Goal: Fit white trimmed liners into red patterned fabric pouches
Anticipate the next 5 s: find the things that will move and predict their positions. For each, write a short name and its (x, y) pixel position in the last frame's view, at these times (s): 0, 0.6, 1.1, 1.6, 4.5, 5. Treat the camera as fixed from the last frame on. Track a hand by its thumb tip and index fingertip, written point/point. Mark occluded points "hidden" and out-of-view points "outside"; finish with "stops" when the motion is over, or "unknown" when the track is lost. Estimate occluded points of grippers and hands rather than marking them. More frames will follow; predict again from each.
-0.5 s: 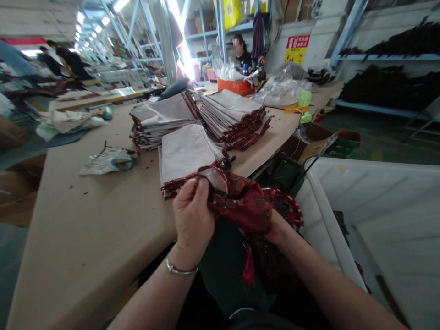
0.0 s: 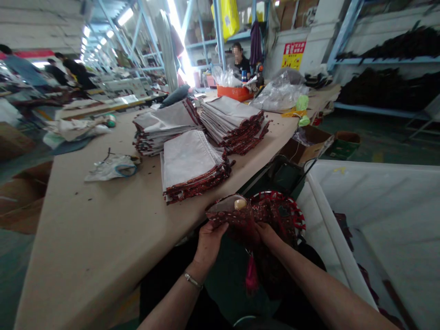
red patterned pouch with white lining: (234, 218) (295, 199) (272, 243) (268, 253) stops
red patterned pouch with white lining: (191, 158) (191, 158) (191, 158) (182, 153) (235, 227) (280, 149)
left hand: (228, 225)/(226, 217) (165, 184)/(167, 179) (171, 186)/(177, 189) (165, 181)/(173, 184) (216, 228)/(213, 225) (193, 199)/(198, 196)
right hand: (251, 220)/(249, 221) (280, 176)/(275, 175) (275, 221)/(271, 213) (185, 175)/(184, 173) (250, 219)/(248, 221) (286, 155)/(280, 157)

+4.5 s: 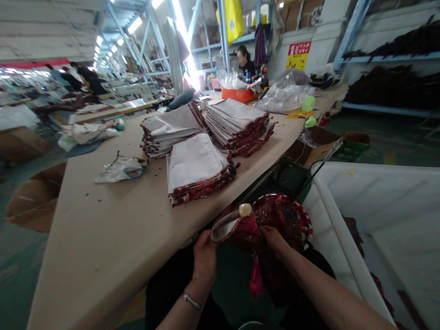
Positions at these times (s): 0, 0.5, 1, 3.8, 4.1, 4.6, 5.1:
red patterned pouch with white lining: (241, 230) (285, 153) hidden (285, 271) stops
red patterned pouch with white lining: (197, 162) (197, 162) (197, 162) (255, 222) (234, 207) (237, 197) (261, 211)
left hand: (221, 231)/(219, 228) (199, 203)/(204, 199) (180, 190)/(186, 187) (240, 222)/(237, 208) (227, 212)/(226, 207) (218, 220)/(218, 223) unknown
right hand: (256, 223)/(253, 225) (294, 159)/(287, 161) unknown

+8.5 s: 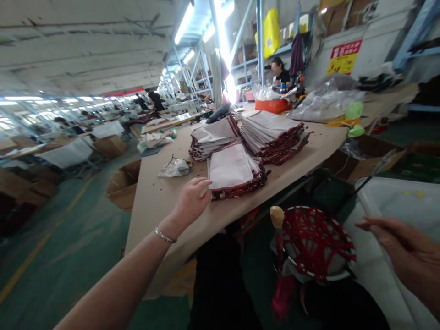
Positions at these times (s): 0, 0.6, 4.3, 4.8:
red patterned pouch with white lining: (230, 167) (230, 167) (267, 229) (270, 195)
left hand: (209, 191)/(213, 183) (214, 191)/(218, 189) (264, 240)/(257, 224) (257, 202)/(255, 194)

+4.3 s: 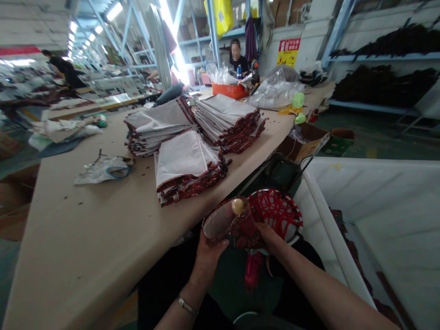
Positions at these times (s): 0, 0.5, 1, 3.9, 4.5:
red patterned pouch with white lining: (232, 224) (229, 192) (270, 212) (272, 219) (272, 219)
red patterned pouch with white lining: (183, 159) (183, 159) (183, 159) (234, 209) (230, 229)
left hand: (230, 238)/(222, 222) (215, 203)/(213, 194) (168, 184)/(169, 176) (229, 216)/(228, 210) (222, 232)/(221, 235)
right hand: (249, 223)/(247, 231) (249, 198)/(245, 193) (278, 204)/(277, 204) (246, 217)/(243, 220) (245, 231)/(236, 215)

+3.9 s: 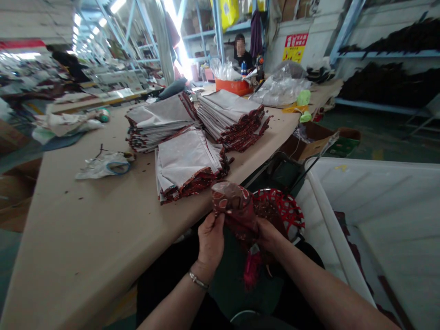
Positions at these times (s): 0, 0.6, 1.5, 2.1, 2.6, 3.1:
red patterned pouch with white lining: (235, 209) (230, 229) (276, 225) (271, 233) stops
red patterned pouch with white lining: (184, 160) (184, 160) (184, 160) (179, 156) (195, 195) (224, 267)
left hand: (229, 217)/(228, 210) (222, 233)/(221, 236) (191, 184)/(191, 176) (176, 178)/(186, 174) (162, 218)/(159, 219) (226, 265)/(221, 275)
right hand: (246, 218)/(244, 221) (246, 233)/(237, 215) (280, 217)/(281, 214) (202, 172)/(196, 165) (224, 234)/(212, 229) (233, 273)/(234, 283)

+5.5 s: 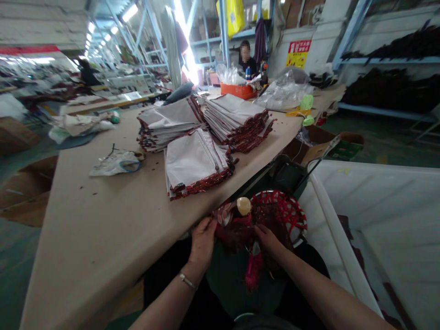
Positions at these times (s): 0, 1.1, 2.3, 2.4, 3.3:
red patterned pouch with white lining: (236, 229) (216, 215) hidden hidden (267, 256)
right hand: (251, 225)/(250, 226) (249, 220)/(244, 212) unknown

